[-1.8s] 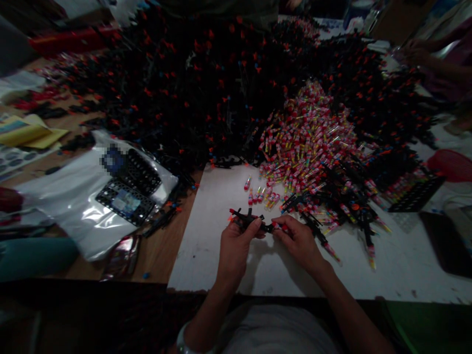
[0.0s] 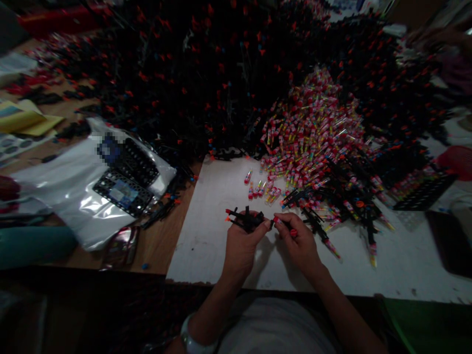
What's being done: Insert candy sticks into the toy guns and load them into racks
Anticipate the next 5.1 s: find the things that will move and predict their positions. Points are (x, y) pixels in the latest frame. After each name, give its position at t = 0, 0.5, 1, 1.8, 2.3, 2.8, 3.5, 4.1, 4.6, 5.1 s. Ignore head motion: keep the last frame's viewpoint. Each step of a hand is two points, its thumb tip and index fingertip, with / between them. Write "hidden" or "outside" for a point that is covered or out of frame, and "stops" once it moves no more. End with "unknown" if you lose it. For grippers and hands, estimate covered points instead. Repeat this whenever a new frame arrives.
black toy gun with orange tip: (247, 219) (246, 219) (274, 217) hidden hidden hidden hidden hidden hidden hidden
pink candy stick: (286, 227) (284, 233) (300, 233) hidden hidden hidden hidden hidden hidden hidden
bunch of black toy guns: hidden hidden hidden hidden (199, 141) (211, 183) (216, 190) (213, 194) stops
left hand: (270, 222)/(261, 217) (268, 223)/(258, 217) (284, 223)/(279, 215) (224, 183)/(222, 175) (223, 127)/(206, 116) (232, 166)/(222, 156) (234, 203)/(236, 189) (233, 189)/(233, 182) (228, 177)/(230, 168) (231, 178)/(237, 179)
right hand: (279, 225)/(275, 218) (275, 230)/(269, 224) (300, 226)/(304, 207) (300, 197)/(296, 190) (302, 194)/(296, 187) (300, 193)/(294, 186) (283, 197)/(288, 196) (286, 196)/(285, 187) (285, 200)/(283, 193) (278, 198)/(273, 193)

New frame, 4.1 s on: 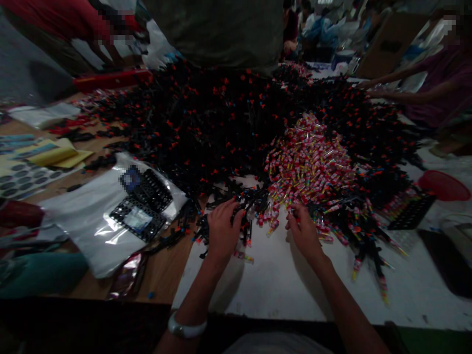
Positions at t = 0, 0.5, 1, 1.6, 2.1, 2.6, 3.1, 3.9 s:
black toy gun with orange tip: hidden hidden (246, 215) (256, 224) (259, 234) (259, 233) (258, 234) (344, 214)
pink candy stick: (292, 211) (292, 216) (286, 213) (275, 227) (284, 239) (283, 241) (280, 243) hidden
left hand: (243, 211)/(242, 205) (238, 200)/(240, 192) (242, 201)/(246, 201) (255, 221)/(260, 225) (271, 237)/(266, 233) (272, 236)/(266, 234) (270, 238)/(264, 236) (279, 220)/(270, 209)
right hand: (290, 216)/(288, 208) (290, 221)/(287, 215) (283, 218)/(278, 214) (278, 235)/(271, 229) (284, 246)/(276, 235) (283, 246)/(275, 236) (281, 250)/(273, 240) (332, 223)/(337, 205)

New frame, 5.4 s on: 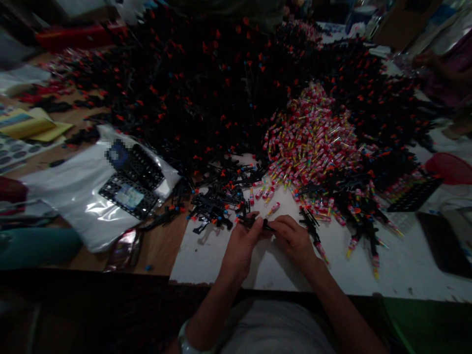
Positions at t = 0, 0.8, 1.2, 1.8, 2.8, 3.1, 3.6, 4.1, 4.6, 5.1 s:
bunch of black toy guns: (218, 197) (218, 197) (218, 197) (218, 197) (233, 194) (234, 188) stops
pink candy stick: (273, 228) (284, 226) (282, 225) (280, 230) hidden hidden hidden hidden hidden hidden
black toy gun with orange tip: hidden hidden hidden hidden hidden (228, 206) (244, 203) (261, 209) (262, 213) (261, 213)
pink candy stick: hidden hidden hidden hidden (281, 202) (264, 227) (276, 206) (276, 203) (286, 212) (289, 212)
left hand: (261, 218)/(260, 214) (273, 222)/(267, 220) (273, 223)/(268, 221) (271, 222)/(265, 220) (238, 207)/(223, 192) (231, 208)/(216, 194) (241, 209)/(239, 195) (252, 212)/(257, 197) (259, 219)/(257, 212) (256, 217)/(252, 210)
right hand: (275, 231)/(267, 224) (283, 230)/(281, 225) (282, 229)/(278, 224) (277, 235)/(274, 225) (281, 208)/(279, 201) (265, 234)/(261, 231) (271, 212)/(269, 207) (264, 205)/(269, 205) (277, 210)/(279, 218) (280, 210)/(281, 215)

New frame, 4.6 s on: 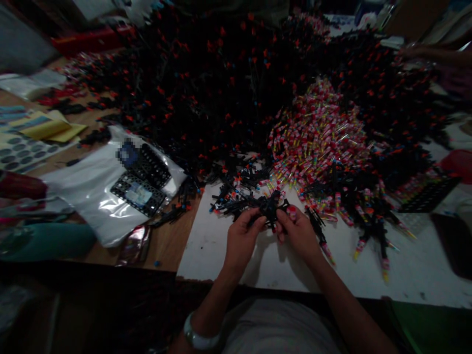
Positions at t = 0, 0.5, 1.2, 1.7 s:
black toy gun with orange tip: (267, 210) (266, 211) (255, 212) (255, 213)
pink candy stick: (291, 210) (294, 211) (284, 220) (283, 222)
left hand: (264, 216)/(262, 209) (261, 215)/(257, 208) (270, 217)/(268, 216) (270, 217)/(268, 219)
right hand: (282, 208)/(284, 216) (285, 208)/(286, 213) (282, 224)/(276, 217) (283, 227)/(273, 218)

